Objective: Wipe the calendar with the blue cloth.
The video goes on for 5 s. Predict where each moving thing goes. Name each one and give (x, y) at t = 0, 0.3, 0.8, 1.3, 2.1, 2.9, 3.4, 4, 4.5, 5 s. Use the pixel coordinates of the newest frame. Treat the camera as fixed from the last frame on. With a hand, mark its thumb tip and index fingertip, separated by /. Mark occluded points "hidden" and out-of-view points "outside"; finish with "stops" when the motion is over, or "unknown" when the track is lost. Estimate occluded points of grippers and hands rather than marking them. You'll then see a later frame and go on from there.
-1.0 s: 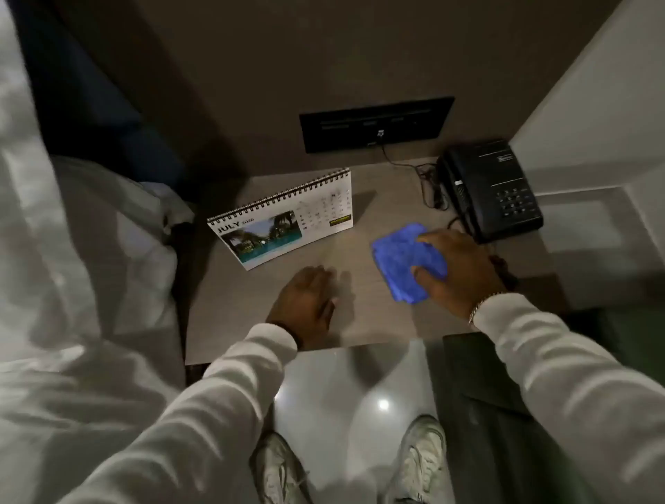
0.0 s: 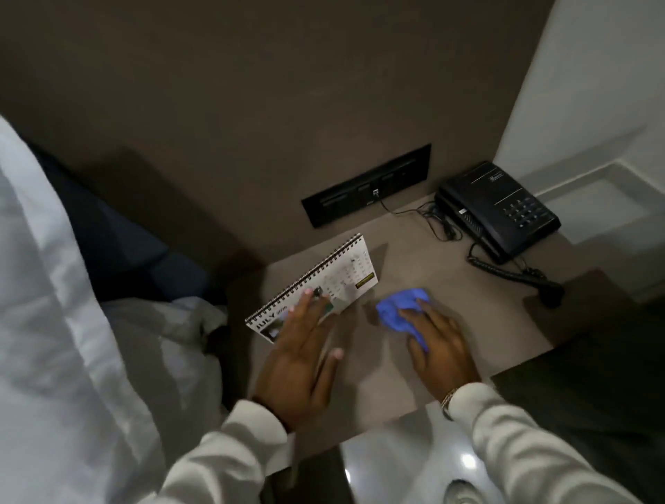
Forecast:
blue cloth: (405, 313) (382, 315) (365, 289) (342, 291) (343, 287) (321, 320) (311, 324) (294, 341) (330, 312) (347, 295)
spiral-bound desk calendar: (320, 290) (320, 290) (319, 299) (315, 305) stops
left hand: (340, 347)/(337, 309) (296, 311)/(292, 254) (299, 333)/(314, 265) (299, 329)/(315, 264) (297, 332)/(314, 265) (295, 330)/(314, 265) (295, 332)/(315, 266) (292, 343)/(316, 266) (295, 335)/(316, 263) (293, 335)/(315, 265)
right hand: (415, 342)/(405, 315) (380, 336)/(383, 302) (363, 292)/(379, 265) (329, 294)/(346, 265) (331, 284)/(350, 257) (309, 325)/(319, 296) (300, 336)/(303, 304) (268, 347)/(285, 319) (322, 304)/(349, 288) (339, 293)/(360, 270)

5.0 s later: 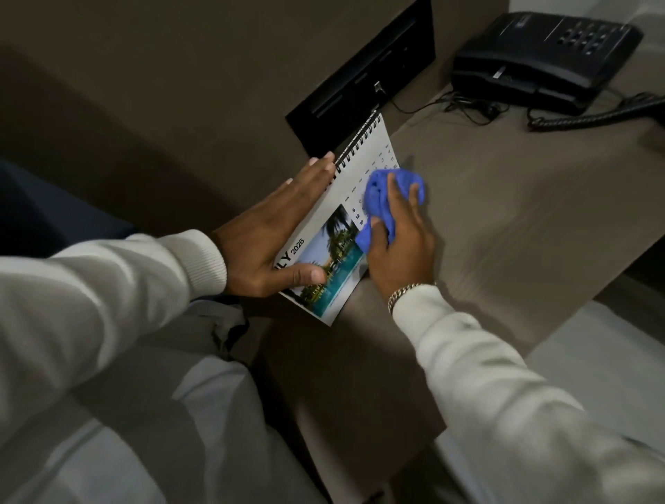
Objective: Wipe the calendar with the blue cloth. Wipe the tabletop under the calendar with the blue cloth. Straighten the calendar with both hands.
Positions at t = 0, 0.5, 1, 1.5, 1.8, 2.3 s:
blue cloth: (390, 203) (390, 268) (423, 380) (540, 145) (587, 117) (587, 117)
spiral-bound desk calendar: (345, 216) (340, 211) (344, 203) (341, 213) (342, 202) (334, 178)
left hand: (331, 270)/(331, 165) (326, 261)/(325, 161) (316, 251)/(325, 166) (229, 267)/(246, 275) (250, 255)/(266, 249) (247, 208)/(277, 205)
right hand: (376, 216)/(394, 174) (366, 296)/(366, 269) (429, 403)/(401, 403) (567, 176)/(536, 165) (488, 149)/(462, 119) (402, 155)/(367, 122)

